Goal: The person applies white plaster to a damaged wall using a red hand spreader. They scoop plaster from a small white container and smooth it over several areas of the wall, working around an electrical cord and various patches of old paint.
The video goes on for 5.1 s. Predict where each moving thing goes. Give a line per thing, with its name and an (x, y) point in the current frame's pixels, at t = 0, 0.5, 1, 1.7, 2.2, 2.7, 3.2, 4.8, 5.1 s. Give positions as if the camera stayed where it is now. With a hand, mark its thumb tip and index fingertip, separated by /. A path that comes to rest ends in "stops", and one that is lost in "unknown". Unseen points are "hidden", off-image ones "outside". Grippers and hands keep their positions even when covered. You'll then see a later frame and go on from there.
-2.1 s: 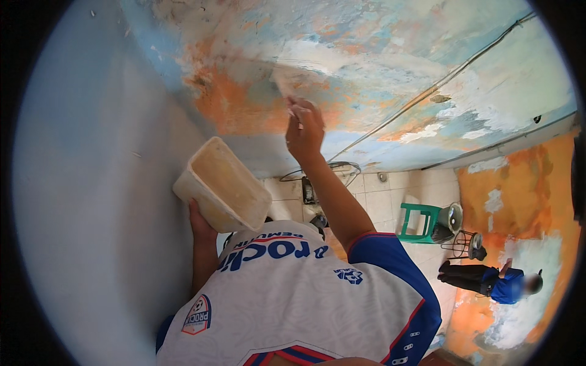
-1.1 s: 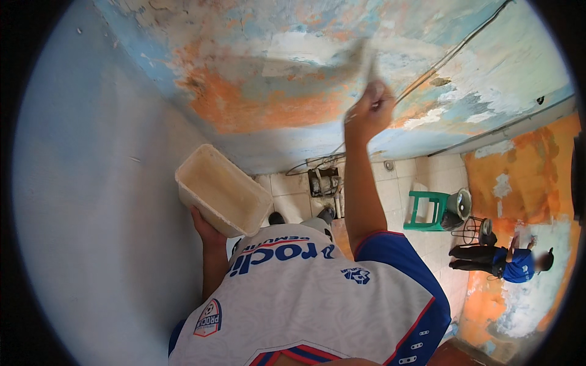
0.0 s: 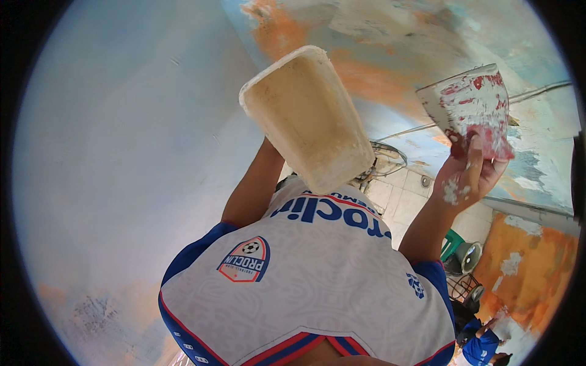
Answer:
red hand spreader: (469, 110) (406, 138) (434, 166) (435, 170) (431, 177) (421, 172) (411, 163) (344, 119) (340, 122)
right hand: (478, 143)/(492, 134) (423, 170)/(423, 146) (438, 176)/(442, 163) (442, 190)/(440, 171) (433, 189)/(433, 175) (428, 190)/(429, 178) (418, 177)/(417, 163) (352, 132)/(342, 113) (347, 131)/(336, 113)

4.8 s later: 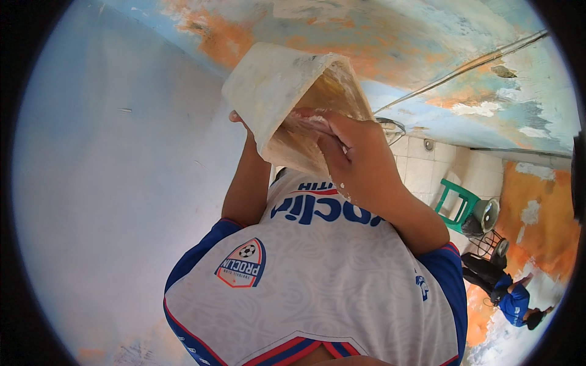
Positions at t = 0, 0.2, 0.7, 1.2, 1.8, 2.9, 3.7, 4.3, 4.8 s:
white plastic plaster container: hidden hidden hidden hidden (373, 96) hidden (256, 155) (246, 154) (248, 156)
red hand spreader: (307, 122) (305, 124) (359, 120) (396, 134) (434, 123) (363, 24) (256, 1) (247, 11) (244, 15)
right hand: (320, 133)/(303, 116) (316, 132)/(298, 116) (369, 131)/(353, 113) (396, 136)/(386, 121) (446, 131)/(436, 116) (363, 43)/(359, 34) (247, 12)/(247, 17) (238, 21)/(240, 24) (239, 25)/(247, 20)

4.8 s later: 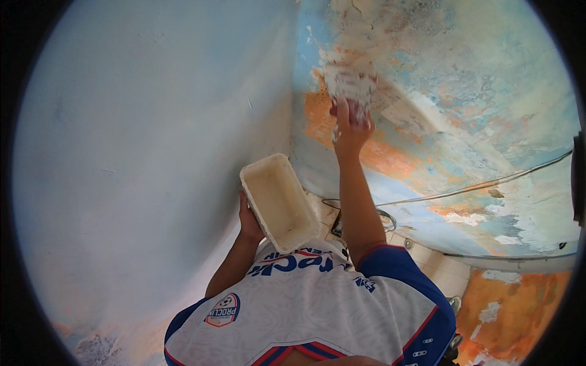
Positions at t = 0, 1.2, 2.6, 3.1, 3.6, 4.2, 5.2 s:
white plastic plaster container: (279, 202) (289, 196) hidden (278, 206) (278, 202) (278, 199) (281, 190)
red hand spreader: (351, 94) (355, 97) (354, 66) (345, 75) (336, 93) (361, 65) (343, 95)
right hand: (345, 100)/(349, 99) (348, 105)/(345, 105) (342, 80)/(341, 86) (333, 93)/(330, 96) (329, 113)/(328, 113) (340, 85)/(344, 82) (332, 105)/(334, 105)

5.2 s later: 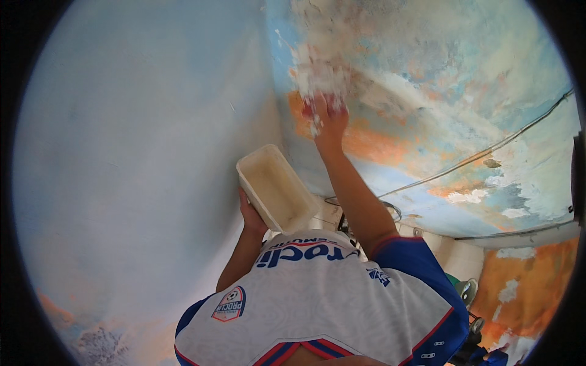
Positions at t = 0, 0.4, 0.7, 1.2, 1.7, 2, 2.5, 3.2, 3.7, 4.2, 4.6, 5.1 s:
white plastic plaster container: (277, 188) (276, 195) (274, 195) (274, 196) (276, 195) (273, 197) (272, 196) (276, 197) (323, 195) (386, 198) (397, 208) (403, 209)
red hand spreader: (322, 88) (323, 144) (322, 72) (326, 57) (328, 74) (330, 116) (336, 76) (331, 104) (412, 172) (449, 210) (470, 200) (450, 211)
left hand: (239, 189)/(263, 176) (238, 194)/(259, 181) (237, 197)/(261, 184) (238, 195)/(260, 183) (239, 197)/(260, 184) (237, 199)/(259, 186) (236, 199)/(259, 186) (241, 204)/(262, 190) (284, 189)/(308, 173) (357, 192)/(374, 181) (368, 199)/(386, 188) (373, 203)/(390, 188)
right hand: (313, 99)/(315, 99) (317, 131)/(317, 131) (319, 79)/(316, 83) (316, 70)/(316, 72) (312, 89)/(318, 83) (329, 118)/(328, 118) (328, 93)/(331, 91) (332, 115)/(331, 114) (403, 185)/(405, 180) (451, 210)/(461, 202) (472, 213)/(469, 206) (459, 216)/(455, 212)

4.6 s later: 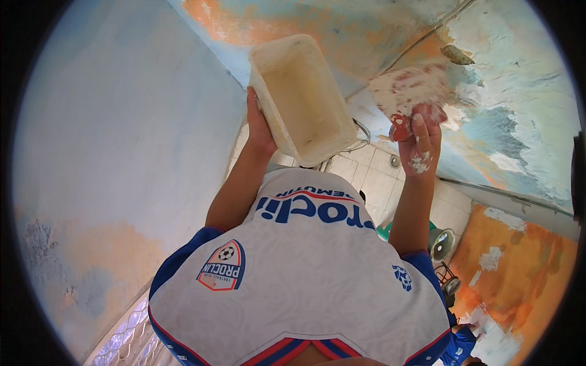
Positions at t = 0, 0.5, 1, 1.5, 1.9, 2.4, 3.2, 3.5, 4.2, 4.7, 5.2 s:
white plastic plaster container: (300, 101) (302, 100) (302, 110) (296, 110) (292, 101) (256, 101) (200, 101) (203, 108) (223, 113) (236, 113) (223, 132)
red hand spreader: (412, 96) (371, 106) (404, 91) (390, 101) (401, 92) (352, 75) (249, 126) (257, 137) (275, 119) (340, 87) (321, 43)
left hand: (249, 88)/(284, 76) (246, 89)/(285, 75) (242, 99)/(279, 81) (246, 99)/(283, 82) (236, 94)/(267, 80) (209, 88)/(237, 79) (168, 79)/(196, 73) (171, 86)/(199, 79) (189, 99)/(210, 97) (203, 104)/(224, 97) (189, 136)/(207, 124)
right hand: (414, 117)/(411, 106) (388, 115)/(383, 109) (418, 103)/(414, 94) (404, 113)/(399, 105) (411, 105)/(415, 96) (369, 71)/(382, 44) (249, 111)/(234, 90) (256, 123)/(244, 101) (286, 107)/(286, 91) (342, 100)/(350, 83) (328, 52)/(335, 43)

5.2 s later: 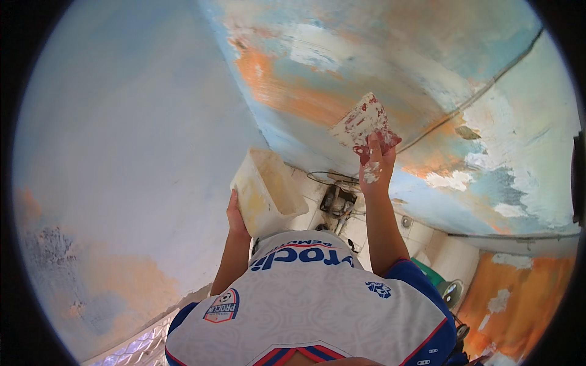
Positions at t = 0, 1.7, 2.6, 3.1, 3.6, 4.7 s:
white plastic plaster container: (266, 191) (226, 187) (228, 186) (227, 184) (227, 184) (249, 144)
red hand spreader: (366, 126) (263, 61) (259, 64) (255, 53) (245, 59) (305, 162)
left hand: (235, 190)/(252, 181) (198, 183)/(217, 177) (200, 182)/(217, 176) (200, 179)/(216, 173) (201, 179)/(217, 173) (210, 144)/(232, 131)
right hand: (372, 135)/(376, 127) (257, 76)/(255, 66) (251, 77)/(247, 67) (251, 67)/(246, 56) (256, 67)/(246, 55) (327, 176)/(301, 163)

